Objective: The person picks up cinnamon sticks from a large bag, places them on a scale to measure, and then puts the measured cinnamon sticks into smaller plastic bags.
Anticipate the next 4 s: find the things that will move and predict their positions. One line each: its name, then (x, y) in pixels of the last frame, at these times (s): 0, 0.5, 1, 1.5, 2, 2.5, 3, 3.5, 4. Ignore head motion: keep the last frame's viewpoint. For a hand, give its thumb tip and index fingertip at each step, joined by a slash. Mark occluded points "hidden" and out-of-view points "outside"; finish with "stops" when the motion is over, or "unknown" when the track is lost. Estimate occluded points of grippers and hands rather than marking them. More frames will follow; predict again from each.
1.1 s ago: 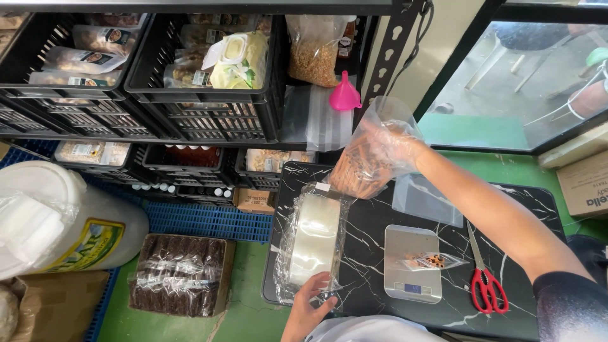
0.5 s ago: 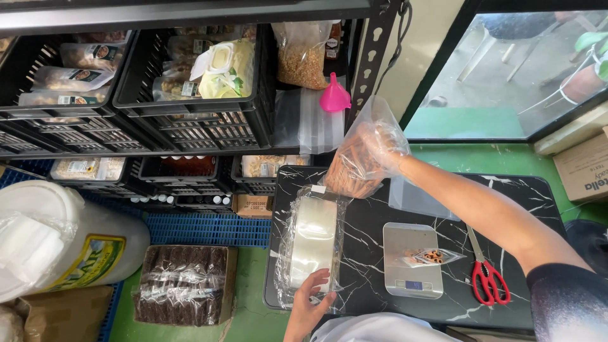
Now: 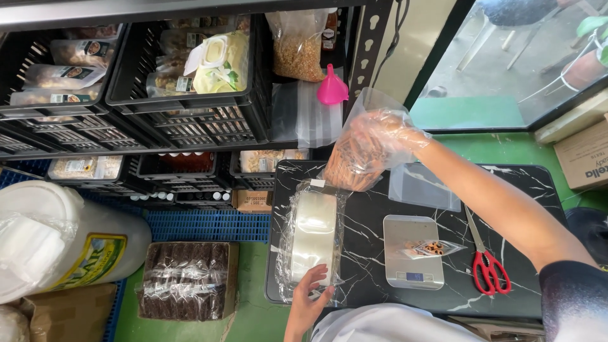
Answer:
small clear bag of cinnamon sticks: (427, 249) (427, 249) (427, 249) (427, 249) (427, 249) (427, 249) (421, 253) (426, 258) (425, 265)
single cinnamon stick: hidden hidden hidden (377, 122) (510, 139) (492, 239) (459, 239) (439, 251) (435, 250)
left hand: (333, 285)/(326, 266) (333, 283)/(327, 263) (335, 283)/(328, 263) (338, 283)/(332, 264) (354, 277)/(351, 256) (399, 273)/(396, 243) (422, 266)/(424, 249) (417, 276)/(413, 273) (413, 266)/(423, 263)
right hand: (359, 123)/(355, 124) (366, 126)/(359, 117) (366, 131)/(359, 129) (384, 109)/(380, 106) (508, 152)/(500, 146) (507, 246)/(505, 240) (485, 244)/(462, 238) (454, 246)/(450, 238) (449, 244)/(446, 235)

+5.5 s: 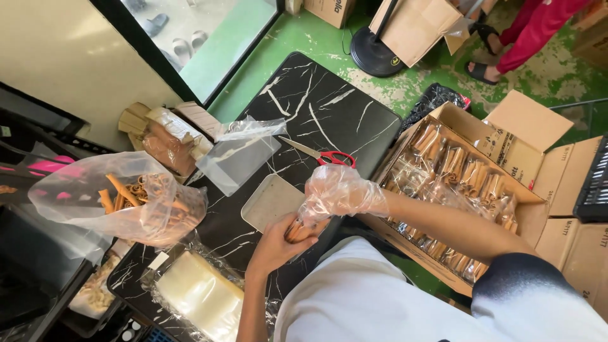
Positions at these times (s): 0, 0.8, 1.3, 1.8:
small clear bag of cinnamon sticks: (303, 227) (281, 209) (275, 213) (275, 213)
left hand: (316, 242)/(303, 230) (289, 223)/(259, 199) (284, 248)/(254, 226) (294, 245)/(262, 220)
right hand: (301, 200)/(298, 210) (309, 178)/(304, 182) (321, 175)/(314, 176) (342, 189)/(336, 186)

